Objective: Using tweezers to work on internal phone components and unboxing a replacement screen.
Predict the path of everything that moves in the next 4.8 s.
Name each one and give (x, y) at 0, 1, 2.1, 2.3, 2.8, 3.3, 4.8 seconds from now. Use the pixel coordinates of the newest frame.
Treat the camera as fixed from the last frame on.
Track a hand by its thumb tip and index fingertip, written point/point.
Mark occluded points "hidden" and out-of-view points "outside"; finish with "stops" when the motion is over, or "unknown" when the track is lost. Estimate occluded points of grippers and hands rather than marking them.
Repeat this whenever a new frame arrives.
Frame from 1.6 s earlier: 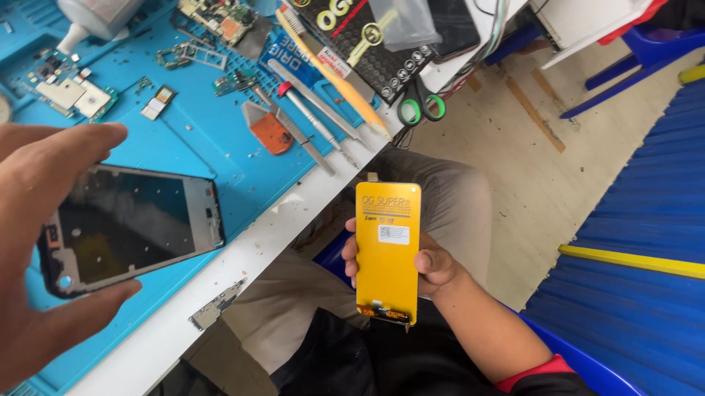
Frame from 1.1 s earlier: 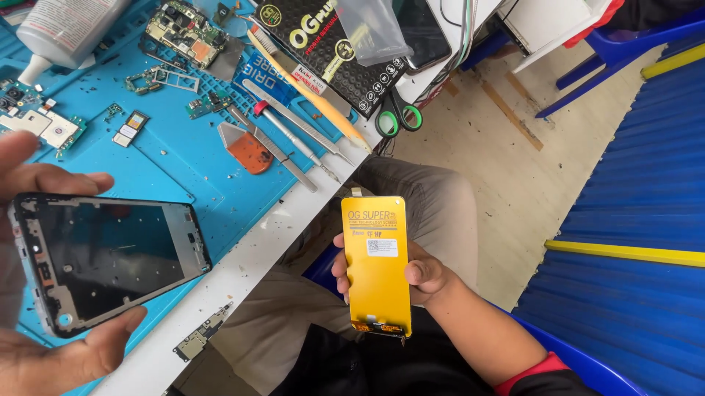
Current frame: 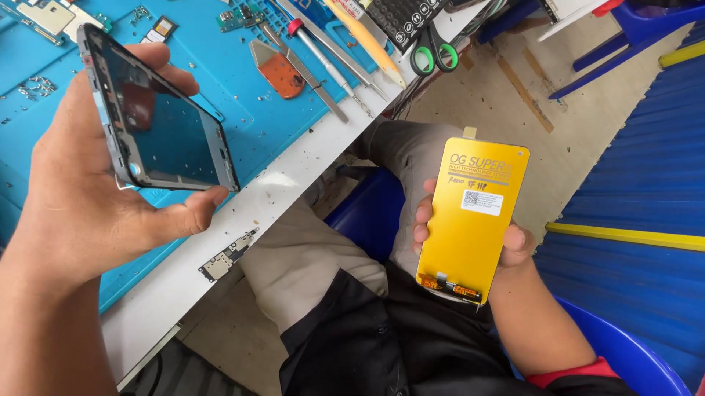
black phone mid-frame: (160, 121) (154, 119) (133, 124) (135, 123) (143, 124) (142, 113) (195, 116)
yellow-backed replacement screen: (471, 220) (377, 69) (290, 93) (287, 95) (264, 101) (217, 98) (224, 108)
left hand: (217, 190)/(162, 58) (217, 197)/(159, 81) (196, 206)/(154, 71) (198, 205)/(157, 72) (205, 203)/(166, 79) (204, 198)/(157, 70) (233, 196)/(186, 71)
right hand: (512, 236)/(431, 188) (396, 103)/(337, 36) (262, 189)/(267, 41) (261, 193)/(265, 44) (249, 204)/(244, 56) (217, 210)/(202, 45) (230, 216)/(201, 68)

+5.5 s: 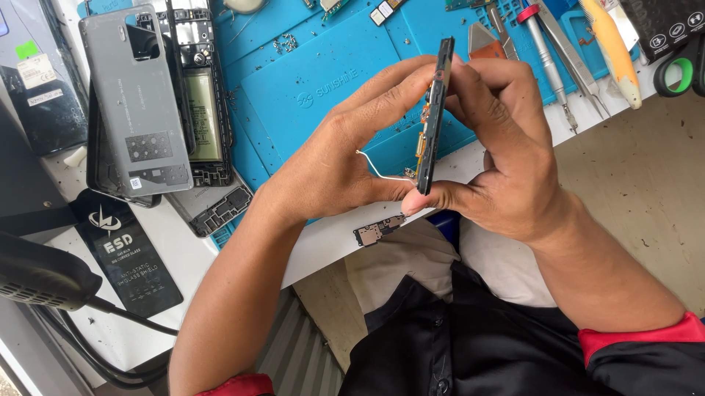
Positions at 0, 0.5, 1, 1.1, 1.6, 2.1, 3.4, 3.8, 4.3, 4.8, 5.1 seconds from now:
black phone mid-frame: (432, 116) (413, 117) (375, 86) (350, 80) (329, 78) (342, 80) (365, 89) (372, 94) (377, 93) (359, 90) (346, 90)
yellow-backed replacement screen: (438, 116) (424, 117) (380, 82) (352, 78) (331, 76) (344, 77) (369, 87) (377, 91) (383, 90) (363, 87) (348, 89)
left hand: (426, 198)/(435, 69) (431, 202)/(441, 66) (421, 179)/(422, 83) (395, 165)/(394, 36) (352, 124)/(369, 23) (353, 122)/(375, 34) (364, 118)/(387, 44) (403, 143)/(399, 56) (411, 152)/(407, 61) (376, 140)/(398, 53) (324, 123)/(395, 49)
right hand: (412, 209)/(465, 69) (404, 206)/(436, 101) (417, 222)/(432, 111) (413, 230)/(424, 134) (441, 173)/(438, 164) (446, 160)/(441, 158) (451, 163)/(463, 146) (433, 199)/(438, 159) (442, 207)/(438, 165) (435, 205)/(440, 152) (450, 180)/(458, 145)

